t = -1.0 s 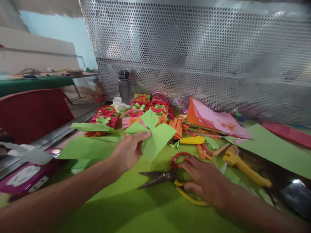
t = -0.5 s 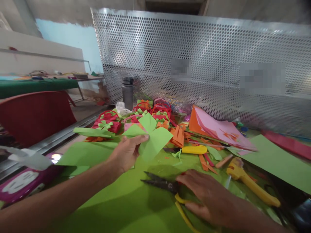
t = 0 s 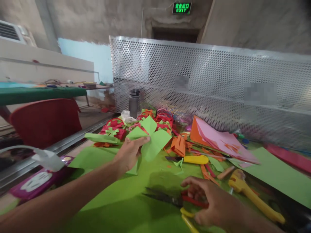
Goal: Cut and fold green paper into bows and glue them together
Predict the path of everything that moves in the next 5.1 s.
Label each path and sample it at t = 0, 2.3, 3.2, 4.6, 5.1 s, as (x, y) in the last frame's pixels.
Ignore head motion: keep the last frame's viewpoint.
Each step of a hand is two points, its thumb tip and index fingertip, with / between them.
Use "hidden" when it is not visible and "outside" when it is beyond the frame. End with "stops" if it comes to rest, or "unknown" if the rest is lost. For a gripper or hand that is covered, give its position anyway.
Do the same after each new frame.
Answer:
green four-petal paper cutout: (150, 137) hidden (160, 152) stops
scissors with yellow and red handles: (179, 203) (201, 186) (201, 189) (200, 188) (198, 186)
right hand: (198, 220)/(181, 187) (206, 206)/(198, 193) (195, 206)/(198, 194) (194, 200)/(194, 193) (193, 207)/(195, 193)

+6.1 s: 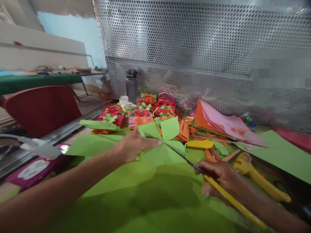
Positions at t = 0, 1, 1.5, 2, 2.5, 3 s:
green four-petal paper cutout: (163, 142) (163, 142) (162, 141) (158, 131) (166, 139) (180, 151)
scissors with yellow and red handles: (203, 174) (202, 174) (202, 173) (206, 161) (217, 148) hidden
left hand: (165, 143)/(169, 131) (165, 144)/(169, 133) (165, 142)/(169, 134) (160, 132)/(158, 127) (168, 140)/(169, 140) (186, 153)/(184, 152)
right hand: (195, 187)/(207, 184) (193, 186)/(206, 185) (195, 186)/(197, 178) (200, 176)/(198, 165) (203, 157)/(204, 145) unknown

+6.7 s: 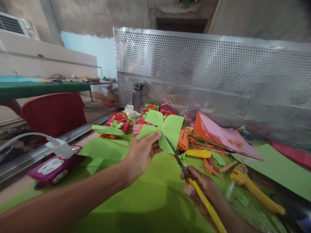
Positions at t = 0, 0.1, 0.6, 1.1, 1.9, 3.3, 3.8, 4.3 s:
green four-petal paper cutout: (162, 131) (162, 131) (165, 134) (165, 135) (167, 136) (162, 131) (155, 127) (158, 131)
scissors with yellow and red handles: (189, 179) (189, 179) (188, 179) (189, 180) (190, 181) (187, 183) (199, 174) (201, 173)
left hand: (162, 134)/(164, 131) (163, 134)/(164, 131) (167, 138)/(166, 135) (167, 138)/(166, 136) (169, 140)/(165, 138) (164, 133)/(162, 133) (156, 130)/(154, 131) (157, 135)/(150, 137)
right hand: (181, 186)/(183, 183) (183, 186)/(182, 183) (186, 187)/(182, 185) (183, 186)/(183, 186) (185, 185)/(183, 188) (188, 199)/(178, 186) (196, 189)/(191, 177) (196, 184)/(194, 178)

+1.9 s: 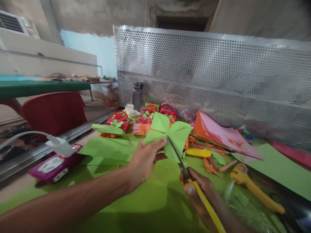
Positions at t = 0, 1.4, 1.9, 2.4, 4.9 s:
green four-petal paper cutout: (167, 135) (162, 130) (155, 126) (158, 130) (166, 141)
scissors with yellow and red handles: (190, 180) (187, 182) (199, 173) (200, 172) (197, 179)
left hand: (169, 139)/(165, 137) (164, 132)/(162, 132) (156, 129)/(154, 130) (157, 134)/(150, 136) (166, 144)/(160, 149)
right hand: (185, 184)/(183, 187) (188, 198)/(178, 185) (196, 188)/(191, 176) (196, 182)/(194, 177) (188, 186)/(193, 186)

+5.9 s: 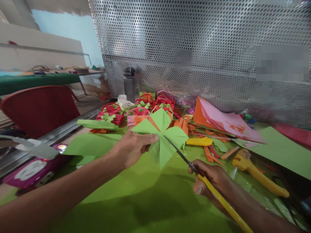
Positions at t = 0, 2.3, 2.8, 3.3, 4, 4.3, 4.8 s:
green four-petal paper cutout: (161, 135) (163, 136) (160, 133) (158, 130) (159, 128) (160, 130) (161, 132)
left hand: (162, 138)/(155, 143) (163, 140)/(149, 150) unknown

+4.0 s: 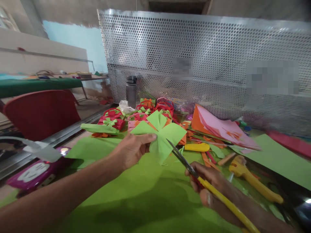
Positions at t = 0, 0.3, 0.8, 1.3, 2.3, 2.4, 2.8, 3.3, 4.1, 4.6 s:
green four-petal paper cutout: (159, 133) (161, 135) (161, 137) (161, 137) (161, 138) (161, 138) (161, 138) (161, 139) stops
left hand: (156, 137)/(157, 136) (161, 139)/(160, 138) (163, 140)/(163, 140) (163, 141)/(163, 139) (163, 142)/(160, 140) (163, 141)/(160, 141) (164, 142)/(161, 140) (164, 142)/(160, 144) (165, 144)/(161, 148) (164, 145)/(158, 149)

